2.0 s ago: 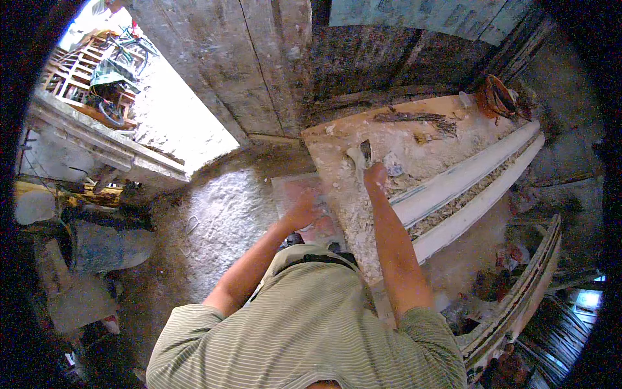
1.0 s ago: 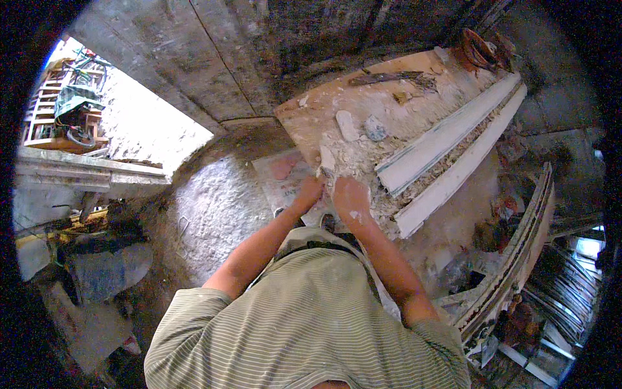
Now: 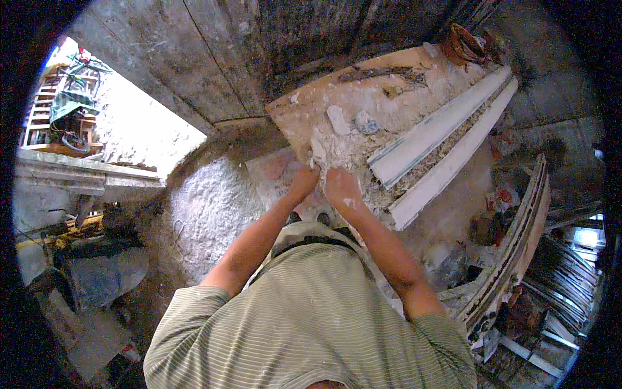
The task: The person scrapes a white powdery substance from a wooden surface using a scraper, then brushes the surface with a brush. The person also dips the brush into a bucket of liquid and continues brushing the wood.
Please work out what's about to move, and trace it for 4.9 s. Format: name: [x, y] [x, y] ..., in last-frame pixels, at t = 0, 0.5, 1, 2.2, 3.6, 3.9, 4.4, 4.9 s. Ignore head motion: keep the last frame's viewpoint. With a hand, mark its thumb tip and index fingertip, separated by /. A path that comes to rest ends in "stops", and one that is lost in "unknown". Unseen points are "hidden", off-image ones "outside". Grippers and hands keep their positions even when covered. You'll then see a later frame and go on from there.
metal putty scraper: [321, 169] [321, 171] [323, 166] [318, 170] [315, 164] [316, 157] [314, 155] [312, 152]
left hand: [320, 173]/[314, 172] [322, 173]/[311, 180] [319, 171]/[310, 181] [322, 173]/[312, 173] [311, 162]/[307, 171] [311, 162]/[310, 171] [306, 157]/[306, 172] [305, 158]/[305, 163]
right hand: [326, 181]/[331, 182] [324, 188]/[331, 186] [323, 189]/[331, 180] [326, 181]/[330, 178] [321, 182]/[325, 179] [323, 178]/[329, 170] [318, 186]/[323, 165] [319, 167]/[321, 163]

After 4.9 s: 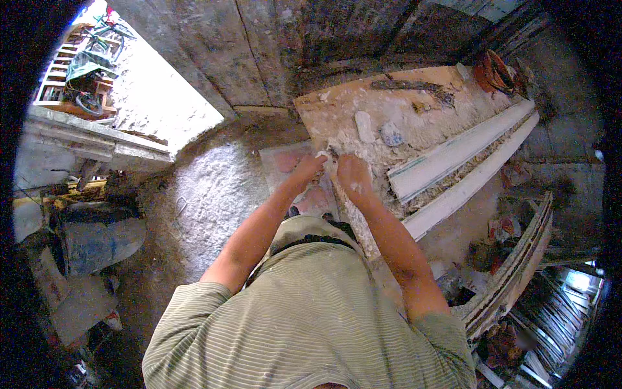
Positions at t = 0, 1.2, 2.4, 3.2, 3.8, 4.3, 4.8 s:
metal putty scraper: [334, 155] [331, 149] [370, 153] [344, 166] [344, 161] [345, 161] [338, 168]
plaster-coated shaping tool: [327, 152] [326, 150] [341, 147] [337, 160] stops
left hand: [326, 158]/[324, 164] [325, 161]/[324, 169] [337, 160]/[337, 169] [339, 174]/[333, 174] stops
right hand: [339, 171]/[341, 167] [339, 158]/[340, 158] [358, 161]/[356, 166] [350, 178]/[354, 178] [350, 177]/[354, 174] [350, 176]/[354, 173] [346, 180]/[350, 179]

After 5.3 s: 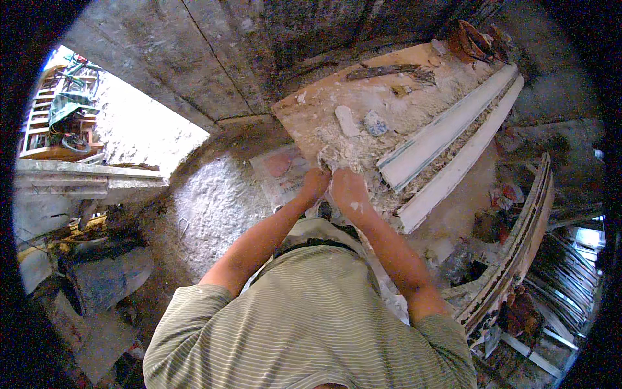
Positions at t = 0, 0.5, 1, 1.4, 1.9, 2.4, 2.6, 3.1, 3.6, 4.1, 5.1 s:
metal putty scraper: [327, 168] [329, 156] [344, 164] [331, 163] [329, 176] [331, 166] [329, 173] [330, 176] [331, 174] [330, 173] [324, 164]
plaster-coated shaping tool: [325, 161] [323, 160] [317, 167] [312, 172] [321, 169] [323, 171] [321, 171] stops
left hand: [331, 169]/[325, 179] [330, 169]/[323, 181] [309, 158]/[320, 166] [307, 163]/[311, 176] [324, 173]/[319, 179] [326, 177]/[318, 185] [324, 175]/[318, 184] [327, 175]/[321, 187] [327, 175]/[320, 186] [323, 175]/[321, 185] [322, 173]/[322, 181]
right hand: [335, 178]/[339, 177] [332, 173]/[336, 168] [345, 172]/[351, 166] [335, 167]/[341, 165] [334, 188]/[338, 188] [334, 183]/[340, 182] [333, 186]/[341, 186] [336, 186]/[342, 185] [334, 187]/[342, 183] [335, 186]/[341, 184] [325, 180]/[333, 176]

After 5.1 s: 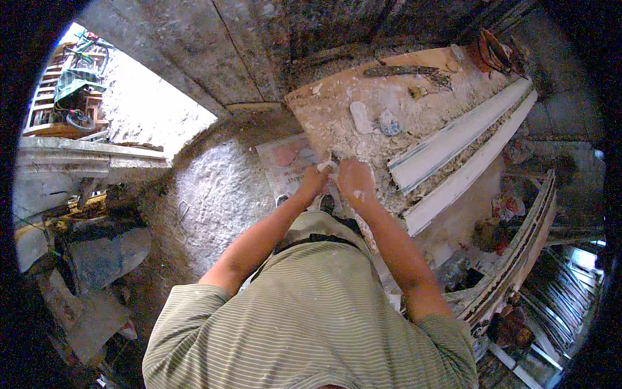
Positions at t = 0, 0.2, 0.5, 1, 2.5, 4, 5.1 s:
right hand: [335, 176]/[343, 173] [338, 177]/[343, 175] [334, 187]/[341, 184] [339, 170]/[340, 165] [341, 174]/[346, 169] [343, 174]/[347, 173] [343, 166]/[347, 167]

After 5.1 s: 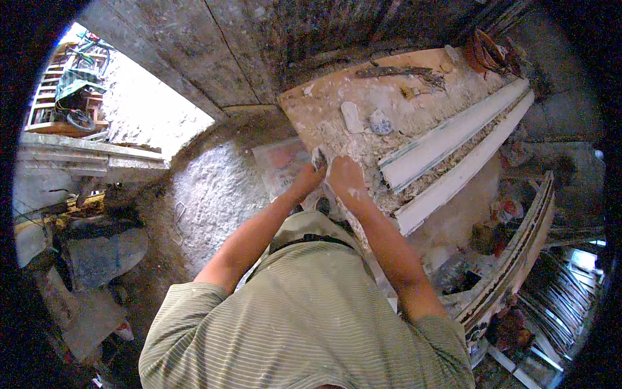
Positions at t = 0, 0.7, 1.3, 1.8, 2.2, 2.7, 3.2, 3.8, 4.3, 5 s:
metal putty scraper: [324, 159] [322, 157] [337, 168] [332, 152] [335, 154] [339, 154] [337, 127] [348, 169] [340, 166] [353, 149]
plaster-coated shaping tool: [317, 159] [317, 159] [315, 167] [312, 166] [315, 161] [314, 159] [280, 157] [305, 155] [313, 173] [313, 183]
left hand: [326, 167]/[324, 168] [323, 171]/[321, 170] [313, 175]/[308, 170] [312, 180]/[307, 178] [313, 178]/[308, 174] [311, 177]/[308, 172] [284, 168]/[284, 157] [304, 149]/[313, 153] [313, 158]/[322, 163] [304, 175]/[316, 174]
right hand: [333, 165]/[338, 166] [329, 171]/[333, 172] [339, 175]/[336, 163] [338, 175]/[347, 167] [347, 172]/[358, 162] [346, 171]/[356, 168] [341, 144]/[355, 135] [335, 174]/[340, 162] [341, 170]/[342, 155] [345, 160]/[349, 143]

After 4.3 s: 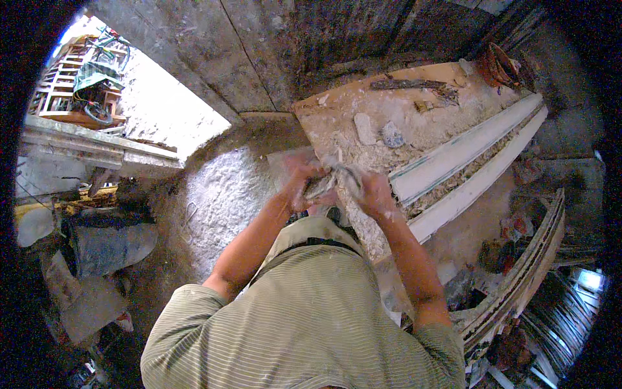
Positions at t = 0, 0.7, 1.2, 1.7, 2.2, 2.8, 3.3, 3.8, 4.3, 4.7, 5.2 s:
metal putty scraper: [350, 176] [363, 160] [356, 136] [344, 151] [346, 170] [344, 161] [340, 165] [345, 153] [337, 151] [335, 155] [333, 156]
plaster-coated shaping tool: [323, 182] [322, 192] [327, 173] [327, 163] [331, 165] [327, 168] [332, 167] [332, 166] [327, 160] [320, 162] [321, 166]
left hand: [323, 167]/[332, 172] [314, 183]/[325, 183] [329, 186]/[329, 178] [319, 172]/[315, 165] [322, 176]/[320, 173] [319, 173]/[321, 165] [331, 174]/[325, 166] [324, 173]/[323, 167] [324, 165]/[319, 158] stops
right hand: [350, 181]/[353, 166] [355, 171]/[360, 154] [358, 157]/[358, 158] [357, 181]/[361, 166] [352, 189]/[357, 186] [348, 184]/[353, 181] [348, 177]/[351, 177] [347, 173]/[354, 170] [341, 171]/[348, 170] [338, 175]/[345, 174] [332, 178]/[342, 172]

